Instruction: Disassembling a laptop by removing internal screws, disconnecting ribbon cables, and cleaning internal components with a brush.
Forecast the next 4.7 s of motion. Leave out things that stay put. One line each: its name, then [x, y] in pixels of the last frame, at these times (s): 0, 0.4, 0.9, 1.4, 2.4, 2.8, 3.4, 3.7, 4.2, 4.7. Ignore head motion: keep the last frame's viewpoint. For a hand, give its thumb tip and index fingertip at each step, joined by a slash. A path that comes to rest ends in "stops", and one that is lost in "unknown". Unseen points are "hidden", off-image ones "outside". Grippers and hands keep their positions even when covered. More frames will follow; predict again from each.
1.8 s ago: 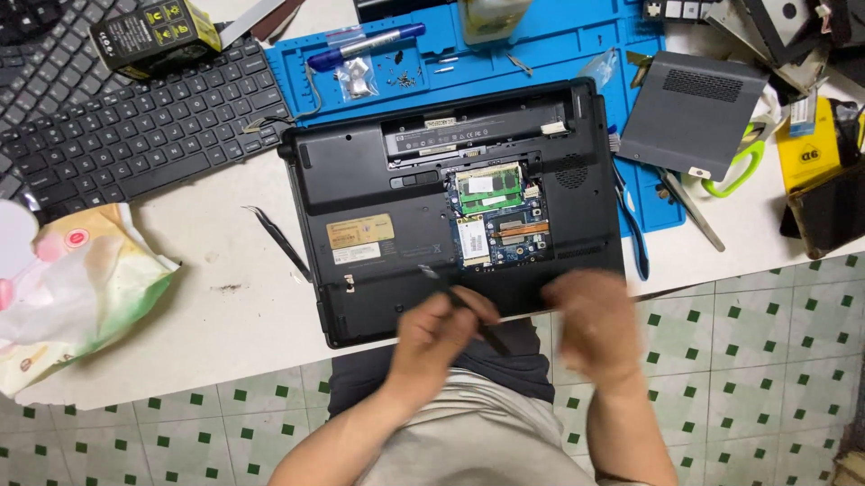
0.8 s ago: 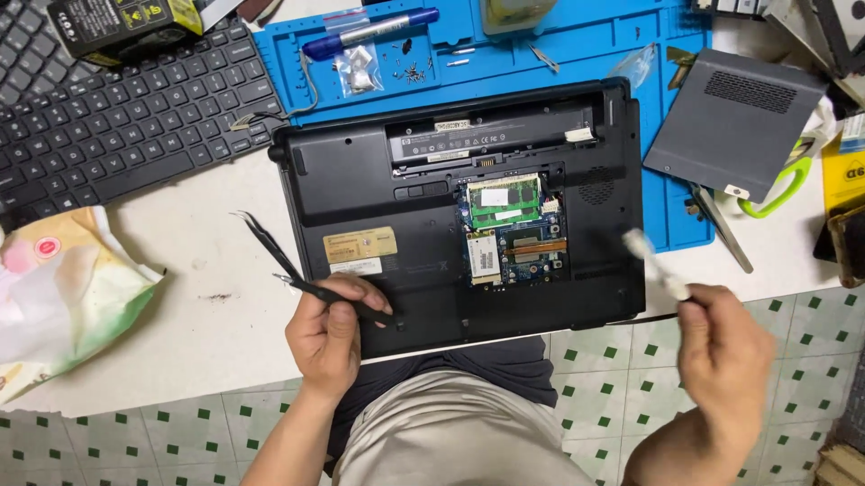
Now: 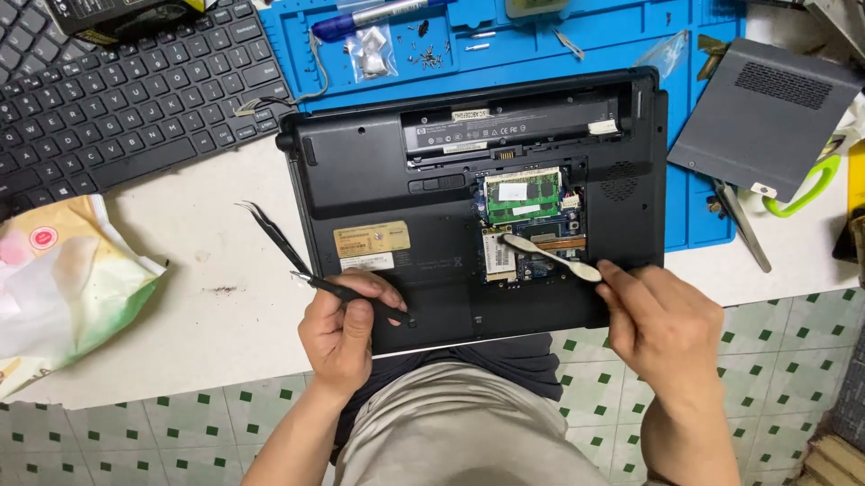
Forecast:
blue and white toothbrush: [595, 277] [583, 288] [591, 284] [619, 262] [613, 259] [622, 263] [622, 270] [651, 261] [651, 268] [659, 268]
right hand: [611, 277]/[602, 263] [595, 284]/[590, 283] [601, 282]/[607, 292] [632, 255]/[627, 258] [633, 243]/[628, 264] [646, 249]/[633, 264] [641, 256]/[642, 281] [673, 258]/[654, 254] [674, 260]/[663, 272] [692, 256]/[683, 277]

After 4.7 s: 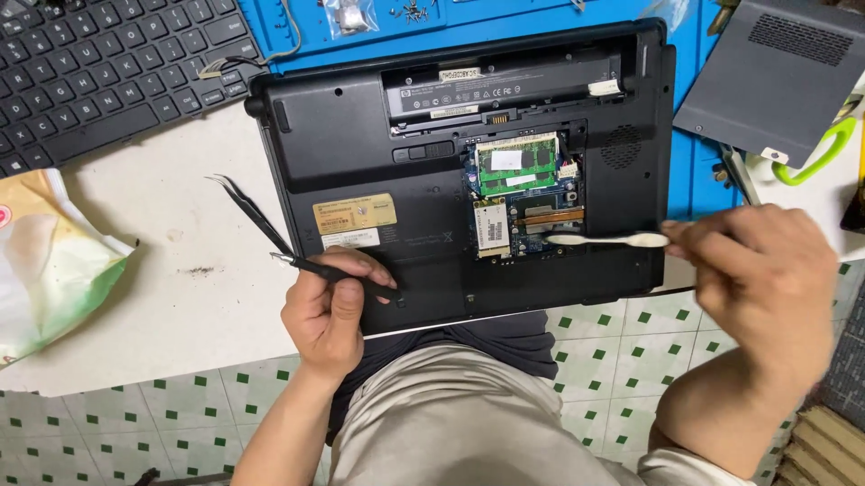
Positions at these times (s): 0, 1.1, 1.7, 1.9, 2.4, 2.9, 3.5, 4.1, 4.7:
black precision screwdriver: [338, 275] [335, 273] [334, 273] [331, 272] [339, 271] [388, 245] [611, 312] [716, 220] [687, 170]
blue and white toothbrush: [658, 240] [657, 249] [636, 253] [639, 251] [657, 244] [706, 193] [675, 201] stops
left hand: [350, 283]/[367, 273] [350, 280]/[363, 273] [345, 278]/[359, 269] [345, 278]/[357, 268] [351, 279]/[363, 267] [405, 272]/[416, 261] [627, 333]/[595, 309] [673, 311]/[657, 263] [557, 336]/[556, 317]
right hand: [693, 227]/[683, 250] [678, 242]/[668, 237] [668, 251]/[651, 245] [665, 247]/[658, 243] [678, 250]/[675, 239] [717, 218]/[719, 195] [626, 299]/[618, 264] [714, 214]/[731, 191] outside

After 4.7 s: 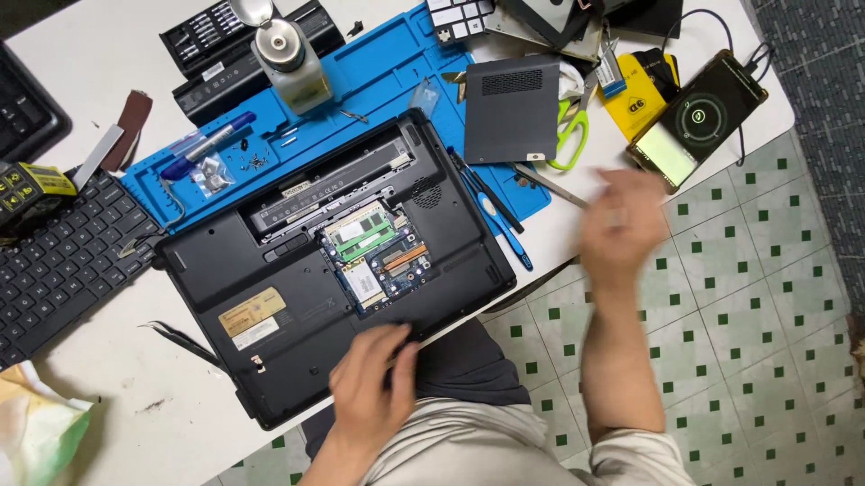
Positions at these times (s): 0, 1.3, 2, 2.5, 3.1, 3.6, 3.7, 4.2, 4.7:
left hand: [411, 346]/[405, 332] [271, 372]/[273, 373] [256, 367]/[258, 372] [257, 367]/[258, 373] [255, 367]/[256, 374] [259, 366]/[258, 374] [258, 365]/[259, 373] [264, 363]/[268, 373] [344, 238]/[348, 221]
right hand: [617, 194]/[598, 173] [789, 140]/[755, 98] [641, 226]/[620, 215] [831, 129]/[861, 70] [809, 129]/[833, 66] [788, 141]/[810, 69] [786, 138]/[809, 69] [801, 166]/[787, 141] [478, 270]/[457, 281]

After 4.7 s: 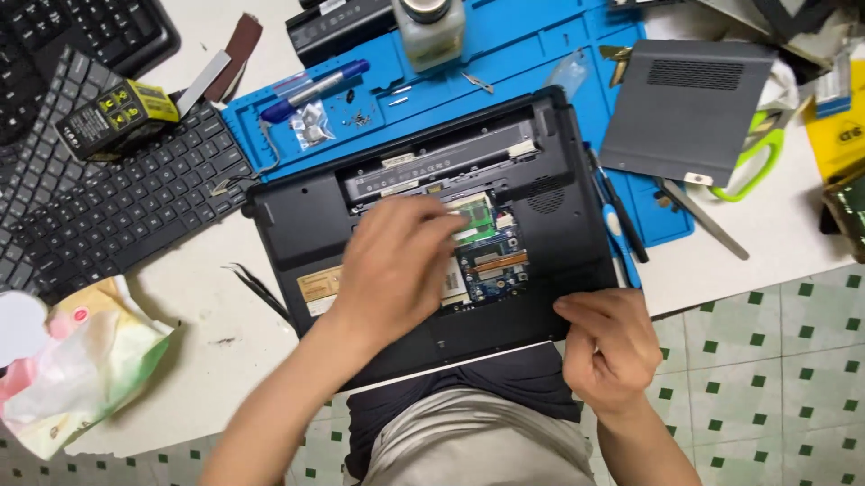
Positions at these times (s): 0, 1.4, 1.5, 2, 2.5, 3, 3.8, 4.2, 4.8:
silver tweezers: [705, 220] [705, 220] [705, 220] [705, 220] [699, 212] [690, 214] [612, 259] [616, 252] [591, 215]
left hand: [448, 237]/[460, 222] [492, 230]/[501, 217] [492, 218]/[503, 220] [500, 233]/[495, 224] [491, 206]/[484, 227] [500, 209]/[497, 212] [505, 227]/[510, 206] [469, 217]/[469, 209] [492, 234]/[482, 219]
right hand: [591, 304]/[563, 312] [579, 266]/[549, 266] [576, 268]/[550, 266] [575, 269]/[544, 268] [707, 216]/[719, 206] [703, 223]/[706, 220] [624, 265]/[622, 253] [626, 265]/[631, 259] [603, 214]/[615, 217]

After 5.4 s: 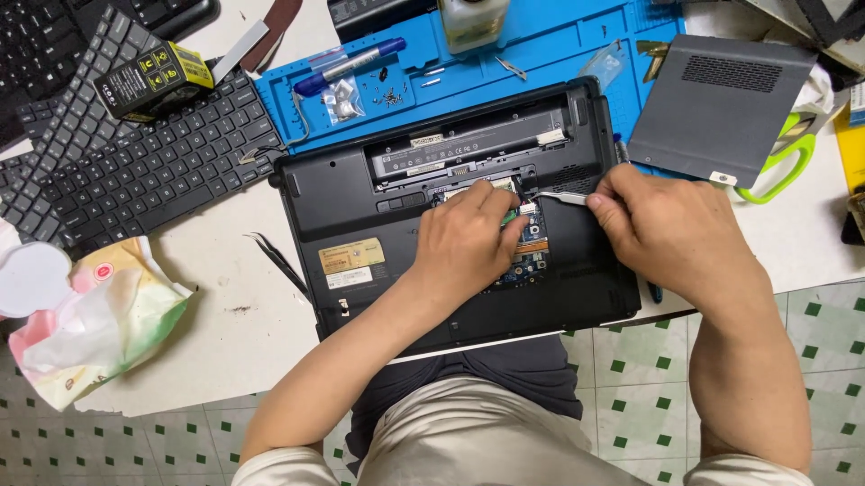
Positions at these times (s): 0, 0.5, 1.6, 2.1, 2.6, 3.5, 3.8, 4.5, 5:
silver tweezers: [584, 200] [587, 200] [575, 206] [576, 215] [574, 217] [569, 222] [575, 224] [693, 243] [726, 237]
left hand: [524, 218]/[508, 206] [524, 214]/[507, 208] [517, 211]/[509, 209] [523, 208]/[511, 207] [520, 216]/[515, 206] [518, 207]/[514, 204] [518, 209]/[512, 205] [503, 203]/[513, 210] [496, 191]/[504, 205]
right hand: [596, 202]/[613, 197] [600, 201]/[627, 203] [588, 200]/[607, 207] [584, 216]/[604, 224] [581, 219]/[598, 227] [574, 225]/[592, 234] [582, 228]/[601, 241] [697, 249]/[694, 247] [727, 243]/[717, 246]

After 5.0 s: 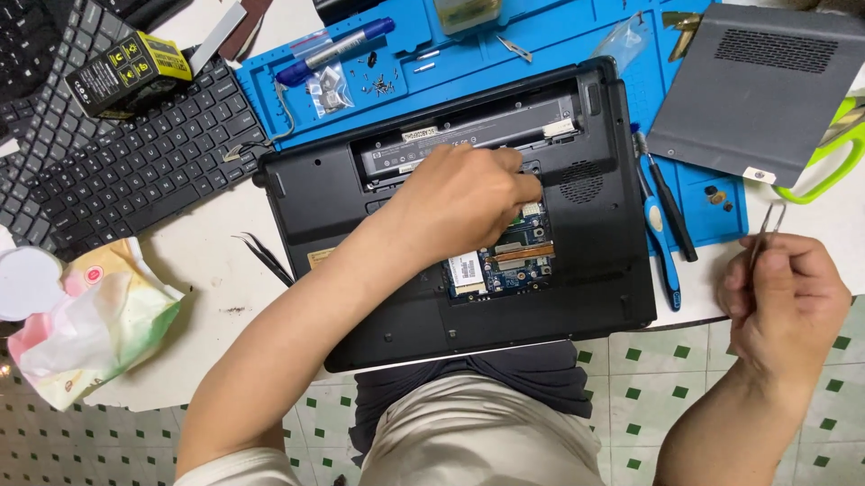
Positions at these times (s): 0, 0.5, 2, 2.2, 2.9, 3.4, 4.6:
silver tweezers: [764, 240] [785, 242] [784, 242] [785, 242] [775, 237] stops
left hand: [501, 189]/[510, 204] [501, 189]/[524, 201] [514, 207]/[521, 203] [519, 222]/[521, 202] [523, 205]/[512, 207] [515, 203]/[516, 214] [510, 213]/[507, 213]
right hand: [765, 246]/[753, 249] [794, 252]/[768, 250] [793, 251]/[768, 251] [793, 249]/[767, 250] [784, 249]/[763, 248] stops

